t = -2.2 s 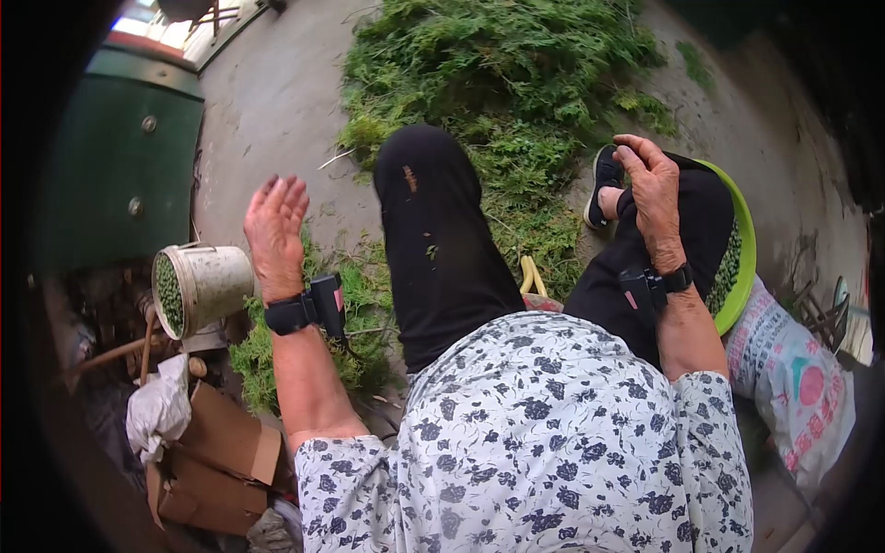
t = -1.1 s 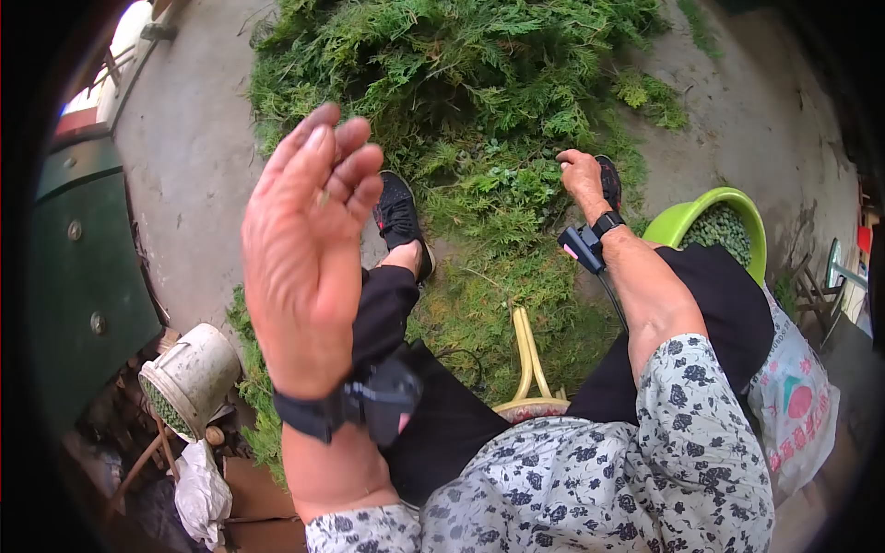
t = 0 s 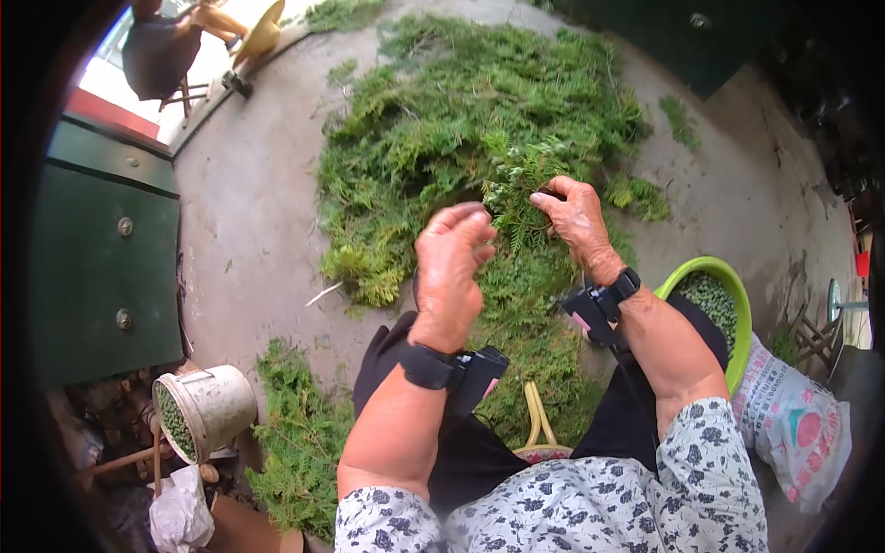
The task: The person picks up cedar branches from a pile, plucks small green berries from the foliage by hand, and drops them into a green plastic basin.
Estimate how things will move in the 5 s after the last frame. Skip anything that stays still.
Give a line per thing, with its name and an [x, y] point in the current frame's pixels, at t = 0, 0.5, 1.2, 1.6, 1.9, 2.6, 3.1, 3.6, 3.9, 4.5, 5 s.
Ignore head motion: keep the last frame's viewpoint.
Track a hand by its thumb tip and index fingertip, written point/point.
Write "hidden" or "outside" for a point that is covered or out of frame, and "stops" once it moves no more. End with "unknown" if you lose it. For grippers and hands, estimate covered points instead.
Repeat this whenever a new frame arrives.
cedar sprig with berries: [523, 177] [518, 148] [524, 153] [530, 166] [526, 163] [534, 158] [531, 158] [518, 148] [534, 151] [557, 189] [544, 184]
left hand: [481, 213]/[478, 206] [515, 175]/[513, 170] [542, 169]/[534, 157] [551, 179]/[546, 169] [554, 177]/[550, 170] [545, 170]/[540, 162] [538, 164]/[540, 156] [522, 156]/[520, 172] [548, 164]/[544, 160] [568, 192]/[564, 186] [562, 195]/[555, 183]
right hand: [533, 198]/[544, 202] [540, 181]/[530, 177] [579, 169]/[574, 138] [568, 183]/[561, 157] [582, 150]/[573, 151] [563, 170]/[560, 153] [563, 156]/[556, 153] [598, 135]/[583, 131] [578, 149]/[565, 159] [603, 139]/[583, 140] [580, 167]/[564, 160]

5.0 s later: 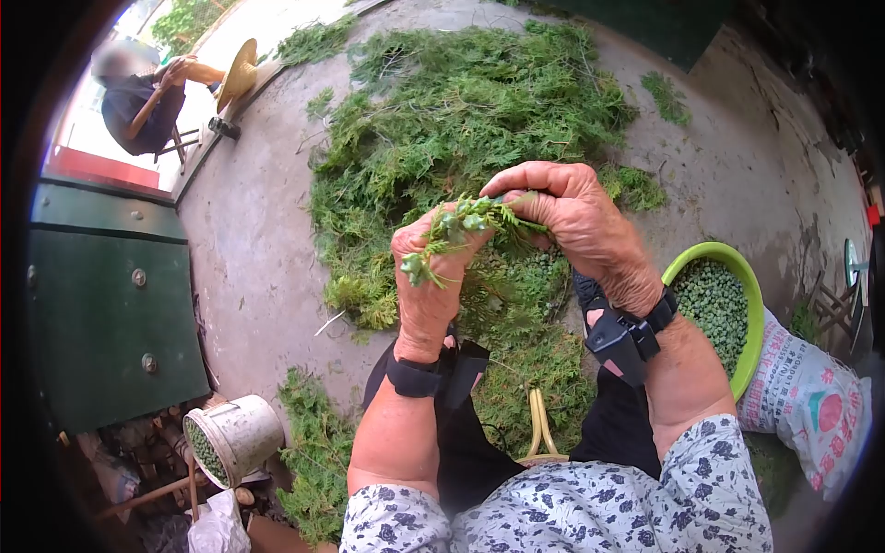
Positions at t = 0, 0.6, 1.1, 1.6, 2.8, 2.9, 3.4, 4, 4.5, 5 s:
cedar sprig with berries: [467, 225] [454, 209] [455, 202] [457, 197] [459, 217] [428, 227] [504, 218] [479, 180] stops
handful of green berries: hidden [535, 155] hidden hidden hidden [512, 207] [526, 196] hidden hidden [526, 178]
left hand: [493, 231]/[484, 218] [476, 216]/[475, 229] [475, 211]/[475, 208] [485, 209]/[483, 206] [476, 212]/[475, 211] [465, 212]/[466, 213] [520, 226]/[514, 206] [490, 181]/[498, 175] [488, 174]/[491, 176] [476, 182]/[486, 175]
right hand: [504, 199]/[488, 193] [548, 148]/[531, 138] [513, 189]/[497, 171] [500, 197]/[487, 180] [494, 196]/[494, 195] [509, 181]/[505, 177] [521, 164]/[512, 160] [505, 164]/[495, 158] [499, 160]/[492, 156] [529, 152]/[515, 154]

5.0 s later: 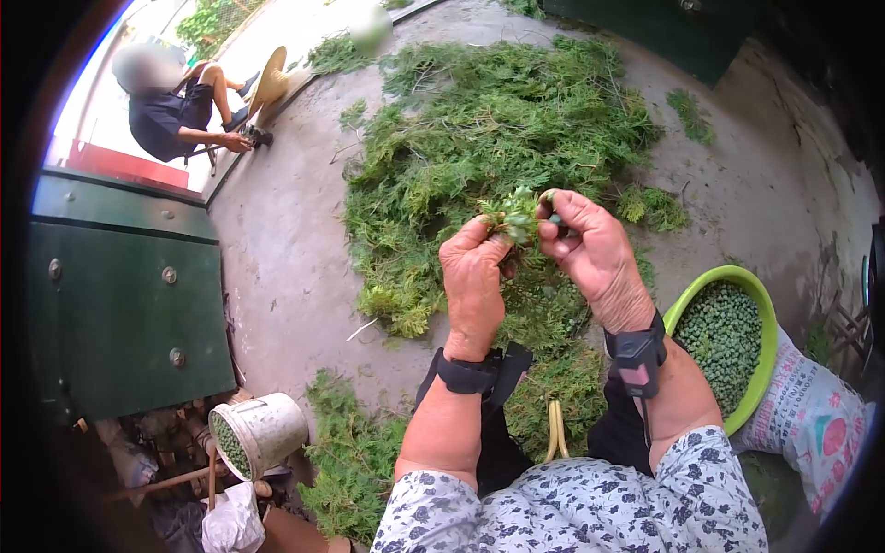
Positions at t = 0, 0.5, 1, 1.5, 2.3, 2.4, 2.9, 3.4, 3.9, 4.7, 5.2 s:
cedar sprig with berries: [514, 217] [519, 208] [531, 220] [522, 221] [533, 241] [532, 244] [531, 229] [519, 228] [537, 237] [538, 252] [538, 254]
handful of green berries: [556, 221] [557, 212] [568, 206] [579, 200] [560, 208] [558, 209] [568, 209] [568, 214] [575, 209] [593, 201] [591, 204]
left hand: [512, 225]/[520, 217] [513, 231]/[512, 221] [524, 231]/[520, 206] [499, 220]/[507, 212] [522, 232]/[524, 222] [515, 229]/[517, 220] [512, 225]/[516, 220] [505, 222]/[511, 218] [533, 245]/[533, 237] [525, 247]/[527, 249] [528, 246]/[528, 245]
right hand: [559, 197]/[547, 198] [554, 193]/[543, 182] [539, 207]/[538, 201] [578, 175]/[570, 172] [544, 200]/[538, 212] [565, 188]/[552, 197] [552, 198]/[542, 199] [548, 223]/[540, 209] [545, 212]/[545, 208] [563, 196]/[564, 192] [534, 234]/[530, 224]

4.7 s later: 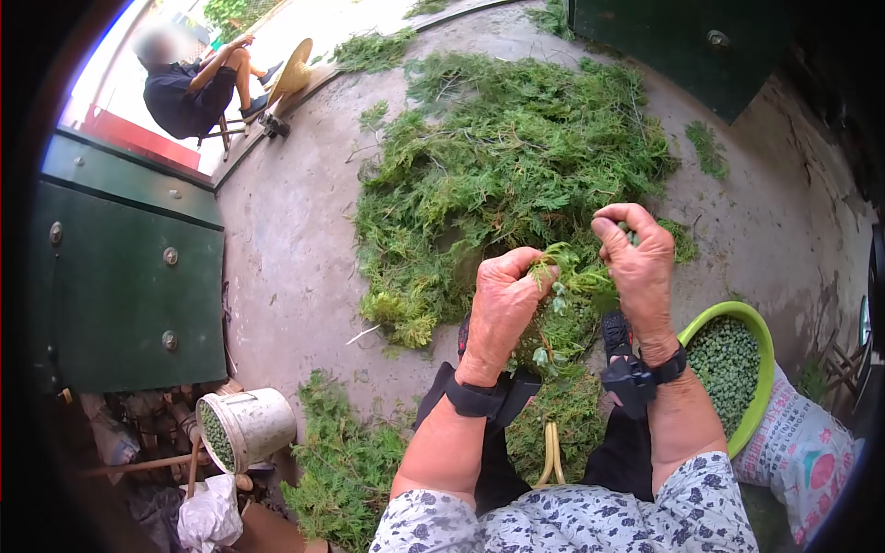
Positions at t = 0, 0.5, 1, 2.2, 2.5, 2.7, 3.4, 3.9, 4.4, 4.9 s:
cedar sprig with berries: [567, 276] [567, 279] [535, 245] [576, 390] [624, 508] outside outside [570, 526] [573, 527] [571, 534]
green plastic basin: [723, 373] [723, 373] [723, 373] [715, 391] [711, 383] stops
left hand: [555, 271]/[556, 273] [558, 270]/[557, 269] [510, 237]/[515, 231] [558, 403]/[542, 363] [606, 522]/[601, 493] outside/[618, 552] outside/[550, 549] [564, 533]/[557, 503] [564, 538]/[564, 507] [560, 535]/[565, 496]
right hand: [597, 224]/[598, 220] [566, 259]/[562, 249] [622, 210]/[612, 207] [781, 397]/[781, 388] [750, 492]/[756, 479] outside outside [583, 536]/[589, 514] [608, 512]/[592, 509] [572, 523]/[563, 514]

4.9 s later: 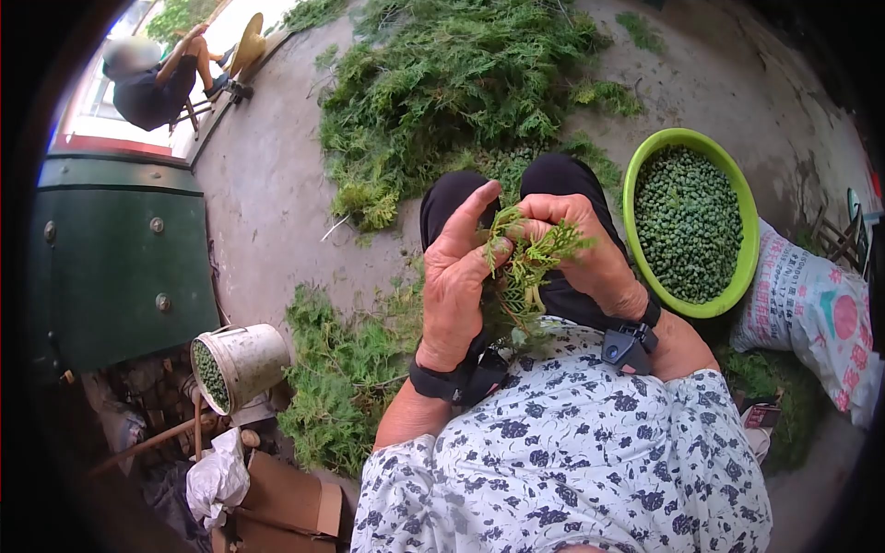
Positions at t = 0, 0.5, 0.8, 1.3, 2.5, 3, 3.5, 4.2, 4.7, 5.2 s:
cedar sprig with berries: [526, 256] [500, 231] [503, 227] [503, 227] [508, 234] [498, 229] [469, 220] [466, 211] [510, 226] [562, 236]
left hand: [504, 241]/[492, 186] [461, 210]/[462, 190] [464, 209]/[464, 194] [497, 221]/[483, 196] [524, 239]/[516, 209] [510, 234]/[497, 208] [468, 217]/[456, 197] [453, 216]/[449, 208] [539, 250]/[504, 194] [557, 241]/[562, 237]
right hand: [515, 226]/[508, 231] [711, 183]/[718, 169] [615, 205]/[611, 188] [545, 231]/[538, 210] [536, 222]/[531, 220] [531, 232]/[527, 228] [682, 184]/[680, 171] [533, 234]/[516, 218] [528, 221]/[530, 201] [576, 212]/[576, 201]

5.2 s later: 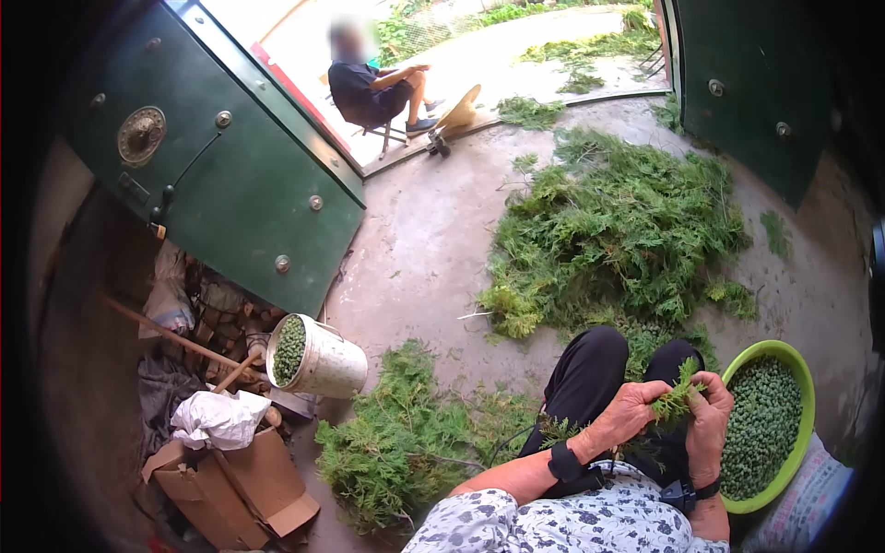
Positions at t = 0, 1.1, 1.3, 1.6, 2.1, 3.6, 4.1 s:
cedar sprig with berries: [673, 401] [645, 355] [651, 347] [656, 343] [718, 322] [635, 360] [636, 357]
left hand: [670, 403]/[673, 402] [648, 353]/[651, 340] [654, 355]/[656, 336] [655, 365]/[641, 323] [592, 341]/[597, 330] [627, 360]/[634, 357] [634, 371]/[638, 367]
right hand: [689, 388]/[692, 381] [670, 395]/[668, 368] [632, 402]/[628, 382] [634, 385]/[629, 380] [701, 336]/[695, 338] [628, 394]/[626, 393] [645, 376]/[653, 359]

